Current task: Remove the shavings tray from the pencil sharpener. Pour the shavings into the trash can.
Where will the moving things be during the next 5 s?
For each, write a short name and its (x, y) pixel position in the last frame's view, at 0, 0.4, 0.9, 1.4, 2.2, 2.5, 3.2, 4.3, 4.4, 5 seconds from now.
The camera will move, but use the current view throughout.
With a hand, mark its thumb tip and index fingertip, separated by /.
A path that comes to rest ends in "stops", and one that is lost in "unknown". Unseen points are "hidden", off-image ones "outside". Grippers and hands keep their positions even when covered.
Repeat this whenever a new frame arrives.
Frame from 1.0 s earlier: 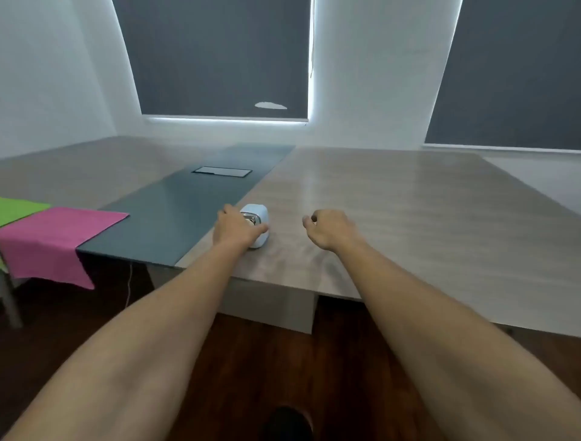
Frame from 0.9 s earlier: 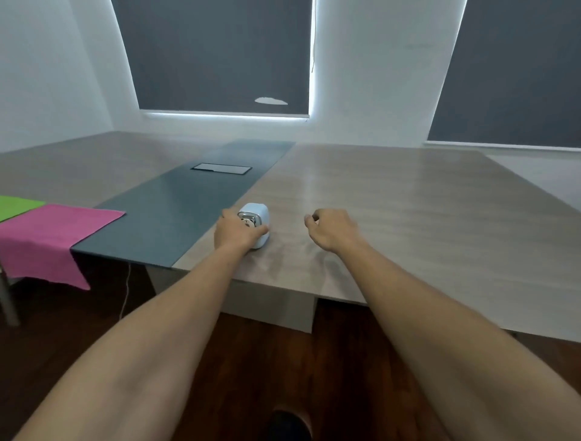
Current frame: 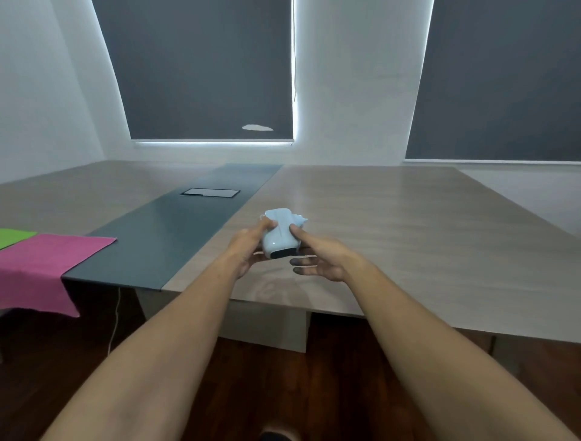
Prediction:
light blue pencil sharpener: (281, 232) (280, 233) (263, 244) (251, 251) (254, 255) stops
translucent blue shavings tray: hidden (312, 241) (316, 247) (309, 252) (406, 254) (557, 303) outside outside outside outside
left hand: (275, 224)/(279, 230) (275, 227)/(276, 231) (269, 243)/(254, 237) (263, 254)/(239, 246) (364, 214)/(339, 213) (513, 240)/(482, 254) outside outside outside outside
right hand: (289, 228)/(287, 246) (320, 229)/(316, 244) (323, 238)/(323, 244) (316, 248)/(316, 248) (418, 254)/(419, 247) (578, 307)/(572, 290) outside outside outside outside

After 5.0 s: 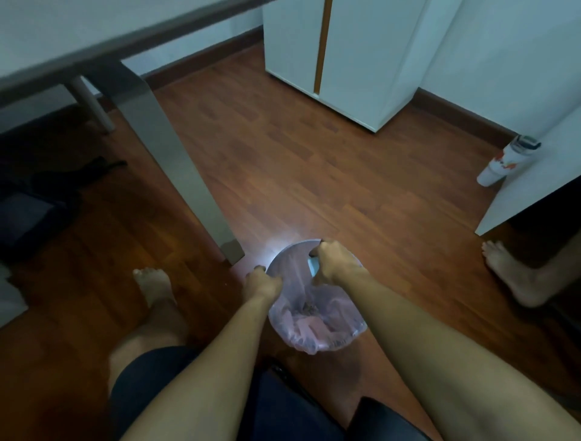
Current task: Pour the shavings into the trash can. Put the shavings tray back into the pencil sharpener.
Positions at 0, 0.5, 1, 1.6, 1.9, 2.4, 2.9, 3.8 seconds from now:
translucent blue shavings tray: (314, 265) (313, 240) (201, 126) hidden hidden hidden hidden hidden
left hand: (280, 275)/(265, 270) (274, 230)/(266, 226) (76, 108)/(95, 117) unknown
right hand: (314, 280)/(313, 251) (318, 244)/(319, 224) (227, 135)/(216, 100) unknown

